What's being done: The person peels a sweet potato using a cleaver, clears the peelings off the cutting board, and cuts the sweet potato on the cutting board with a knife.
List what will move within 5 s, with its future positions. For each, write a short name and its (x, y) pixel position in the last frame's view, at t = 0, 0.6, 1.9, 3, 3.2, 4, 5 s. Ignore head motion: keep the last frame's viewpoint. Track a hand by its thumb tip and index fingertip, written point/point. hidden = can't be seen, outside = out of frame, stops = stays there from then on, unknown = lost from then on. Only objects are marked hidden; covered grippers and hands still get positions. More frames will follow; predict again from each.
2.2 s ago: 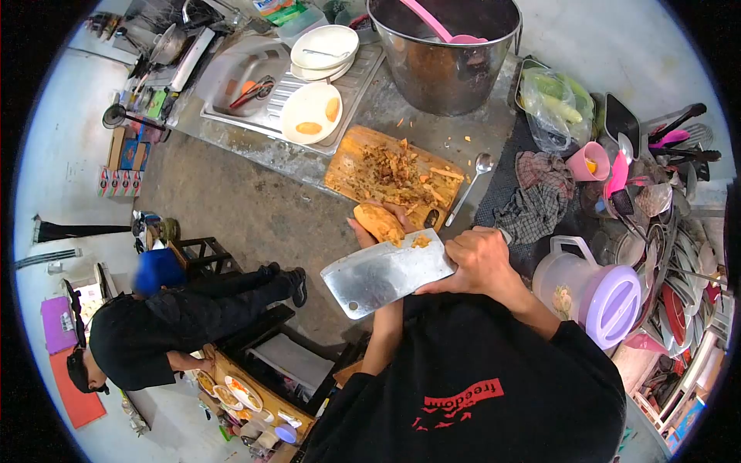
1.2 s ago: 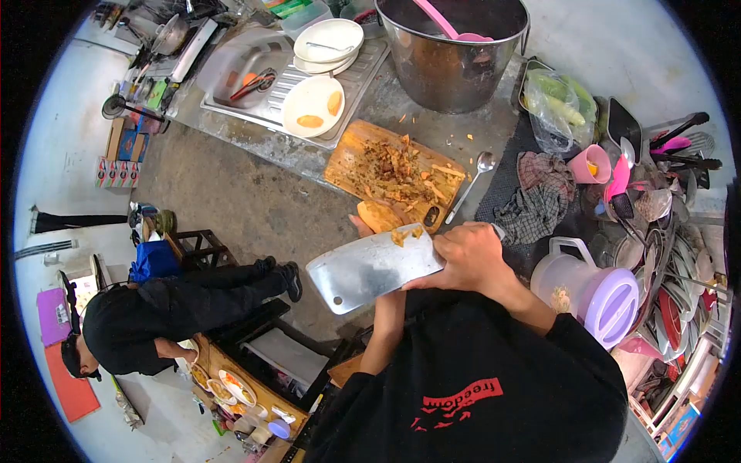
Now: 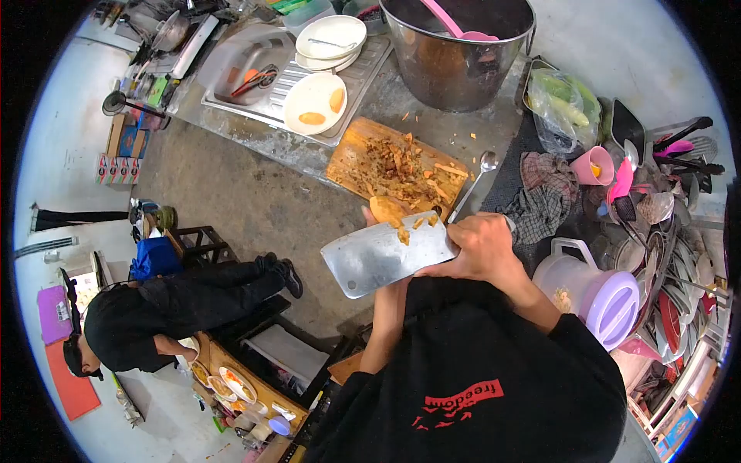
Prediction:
steel cleaver: (391, 252) (399, 249) (419, 207) (408, 267) (407, 270) (404, 270) (402, 267)
orange sweet potato: (388, 211) (395, 210) (423, 240) (400, 214) (398, 216) (397, 217) (410, 214)
left hand: (401, 203)/(405, 183) (384, 231)/(386, 203) (402, 211)/(425, 203) (364, 204)/(403, 196) (361, 205)/(401, 197) (363, 203)/(400, 199) (382, 201)/(422, 207)
right hand: (423, 272)/(457, 238) (430, 270)/(466, 240) (451, 235)/(484, 225) (441, 288)/(472, 262) (441, 290)/(473, 265) (440, 290)/(472, 264) (437, 286)/(470, 259)

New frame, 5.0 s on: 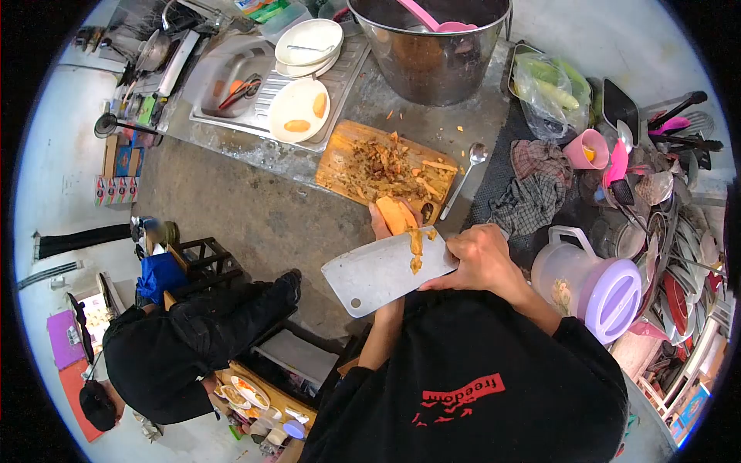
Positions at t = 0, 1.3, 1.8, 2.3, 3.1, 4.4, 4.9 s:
steel cleaver: (390, 270) (392, 256) (399, 259) (395, 256) (389, 257) (391, 247) (391, 240)
left hand: (365, 206)/(407, 208) (360, 211)/(388, 202) (357, 211)/(401, 207) (369, 236)/(398, 220) (399, 263)/(405, 245) (396, 249)/(390, 234) (414, 253)/(413, 232)
right hand: (427, 287)/(460, 257) (429, 276)/(461, 247) (435, 280)/(468, 255) (429, 279)/(462, 252) (422, 277)/(457, 250) (422, 268)/(455, 240) (424, 257)/(457, 230)

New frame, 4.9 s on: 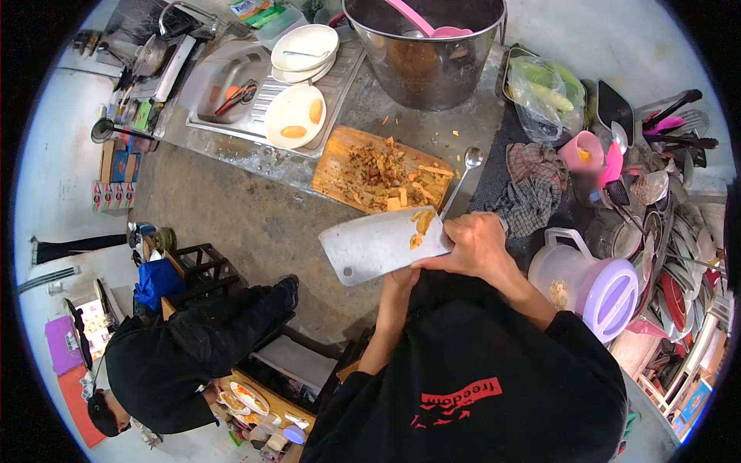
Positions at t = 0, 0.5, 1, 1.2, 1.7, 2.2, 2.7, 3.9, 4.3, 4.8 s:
steel cleaver: (388, 244) (394, 244) (390, 242) (388, 240) (390, 241) (386, 225) (389, 247) (385, 239) (388, 231) (393, 249)
left hand: (411, 257)/(409, 236) (405, 252)/(402, 242) (414, 251)/(407, 242) (418, 242)/(407, 231) (409, 262)/(404, 245) (410, 225)/(412, 210) (395, 237)/(392, 214) (416, 242)/(407, 233) (403, 227)/(401, 219) (397, 236)/(378, 209)
right hand: (420, 261)/(453, 234) (425, 266)/(458, 243) (420, 264)/(455, 244) (419, 263)/(452, 242) (419, 265)/(452, 242) (417, 253)/(453, 235) (421, 269)/(452, 246) (415, 266)/(451, 254) (418, 259)/(453, 243) (423, 273)/(457, 249)

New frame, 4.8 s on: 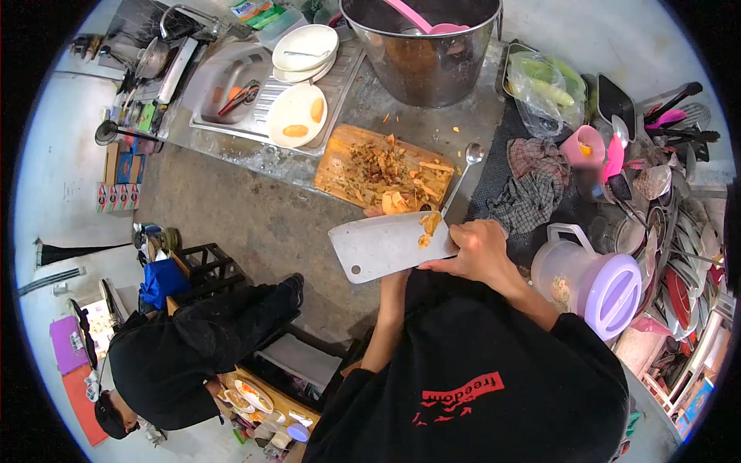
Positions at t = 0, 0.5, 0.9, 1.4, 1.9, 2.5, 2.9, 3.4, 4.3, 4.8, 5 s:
steel cleaver: (394, 244) (392, 247) (388, 247) (385, 244) (387, 239) (389, 238) (393, 246) (388, 249) (433, 161) (415, 177) (415, 171)
orange sweet potato: (395, 204) (396, 207) (399, 207) (400, 204) (395, 202) (408, 200) (405, 206) (404, 209) (398, 213) (403, 206) (418, 213)
left hand: (398, 231)/(379, 205) (407, 227)/(377, 206) (409, 238)/(383, 214) (420, 234)/(397, 211) (423, 246)/(405, 224) (422, 235)/(409, 219) (417, 231)/(410, 212) (415, 237)/(409, 220) (377, 205)/(391, 190) (383, 205)/(392, 198) (399, 206)/(402, 201)
right hand: (424, 267)/(458, 244) (424, 271)/(458, 249) (418, 270)/(455, 247) (415, 263)/(450, 241) (417, 261)/(453, 239) (421, 258)/(456, 234) (430, 266)/(461, 242) (421, 268)/(453, 244) (452, 207)/(474, 226) (442, 212)/(467, 232) (445, 207)/(468, 230)

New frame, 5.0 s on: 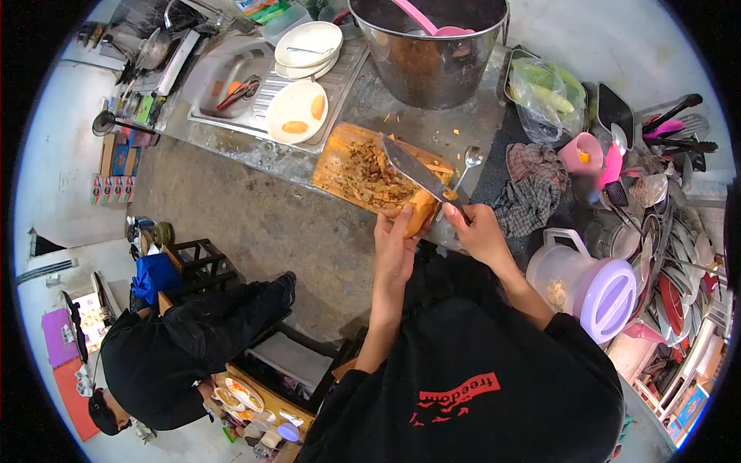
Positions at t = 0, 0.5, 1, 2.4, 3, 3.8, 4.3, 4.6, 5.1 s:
steel cleaver: (417, 171) (412, 201) (394, 248) (389, 235) (391, 221) (396, 243) (391, 237) (390, 246) (402, 248)
orange sweet potato: (418, 213) (414, 233) (405, 201) (406, 193) (404, 195) (403, 199) (410, 197) (402, 199) (398, 203)
left hand: (399, 205)/(403, 200) (398, 211)/(415, 201) (399, 237)/(399, 226) (415, 249)/(416, 239) (418, 234)/(422, 216) (397, 231)/(392, 202) (413, 238)/(418, 225) (400, 225)/(408, 207) (375, 215)/(404, 199)
right hand: (445, 207)/(467, 231) (441, 231)/(468, 231) (424, 269)/(458, 250) (420, 260)/(454, 241) (422, 250)/(460, 235) (426, 264)/(460, 242) (421, 258)/(454, 236) (423, 263)/(455, 235) (431, 270)/(463, 247)

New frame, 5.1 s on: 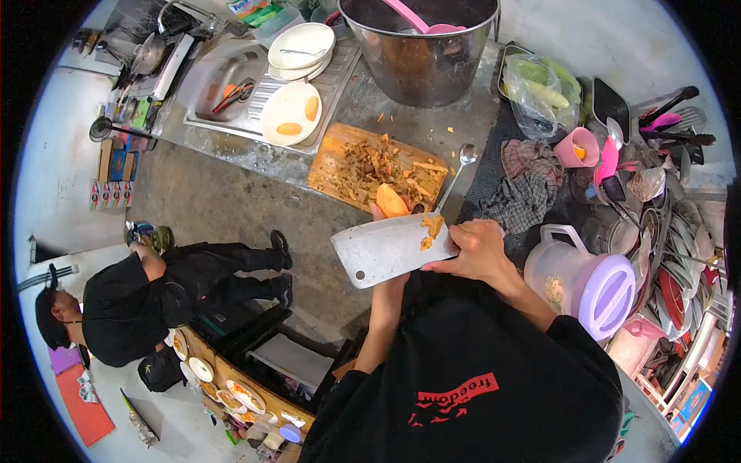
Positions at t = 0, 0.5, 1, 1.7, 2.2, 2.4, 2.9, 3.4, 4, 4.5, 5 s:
steel cleaver: (396, 248) (396, 241) (396, 240) (395, 260) (396, 239) (396, 222) (397, 273) (396, 287) (394, 281) (395, 270) (400, 264)
orange sweet potato: (391, 203) (397, 200) (403, 199) (397, 208) (404, 199) (400, 205) (391, 219) (386, 223) (386, 224) (395, 209) (398, 206)
left hand: (368, 215)/(397, 199) (388, 240)/(396, 233) (390, 231)/(395, 222) (375, 215)/(404, 199) (390, 222)/(405, 206) (395, 222)/(409, 210) (359, 211)/(395, 197) (351, 214)/(386, 200) (354, 211)/(389, 208) (366, 209)/(382, 194) (382, 209)/(392, 203)
right hand: (425, 269)/(458, 245) (424, 262)/(460, 245) (423, 262)/(459, 244) (428, 275)/(460, 250) (425, 260)/(460, 239) (423, 249)/(460, 232) (431, 288)/(463, 254) (432, 296)/(460, 264) (429, 295)/(459, 262) (428, 286)/(459, 257) (433, 280)/(465, 251)

